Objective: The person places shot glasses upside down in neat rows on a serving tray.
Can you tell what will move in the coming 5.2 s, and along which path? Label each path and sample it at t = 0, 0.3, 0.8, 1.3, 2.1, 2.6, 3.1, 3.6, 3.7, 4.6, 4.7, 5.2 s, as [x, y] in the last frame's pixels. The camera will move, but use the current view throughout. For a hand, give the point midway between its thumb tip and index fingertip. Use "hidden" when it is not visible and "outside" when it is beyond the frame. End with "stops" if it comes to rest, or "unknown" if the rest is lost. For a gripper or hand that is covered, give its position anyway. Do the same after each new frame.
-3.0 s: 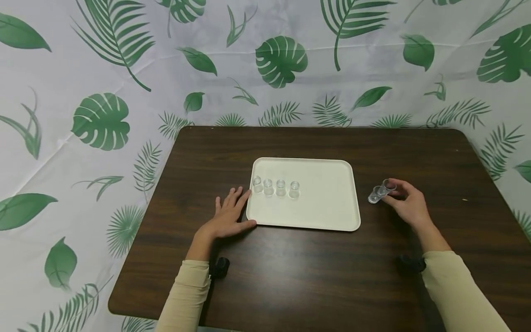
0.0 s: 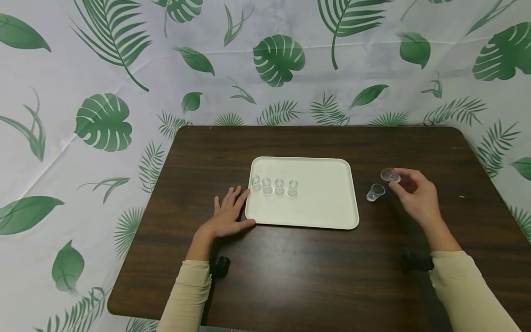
clear shot glass: [391, 176] [380, 171] [353, 171] [321, 183] hidden hidden hidden hidden hidden [307, 189] stops
right hand: [395, 177] [385, 172] [358, 172] [327, 180] [311, 189] [308, 190] [309, 191] [310, 194] [310, 193] [379, 182] [382, 186] [377, 193]

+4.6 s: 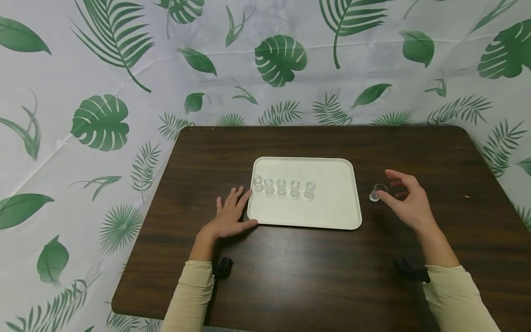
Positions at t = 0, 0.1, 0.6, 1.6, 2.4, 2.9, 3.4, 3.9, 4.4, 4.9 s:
clear shot glass: [377, 193] [377, 193] [379, 193] [378, 193] [382, 191] [390, 185] [393, 173] [371, 173] [343, 184] [327, 191]
right hand: [382, 182] [385, 186] [381, 193] [379, 195] [383, 194] [391, 189] [398, 176] [376, 174] [351, 183] [335, 189]

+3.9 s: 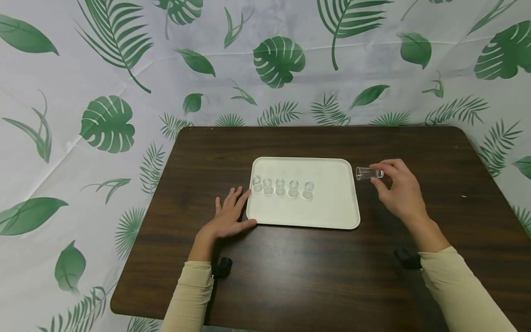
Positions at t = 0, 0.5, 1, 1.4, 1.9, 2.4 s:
clear shot glass: [369, 173] [342, 184] [326, 191] [322, 192] hidden hidden
right hand: [374, 174] [349, 184] [333, 189] [328, 192] [324, 195] [326, 196]

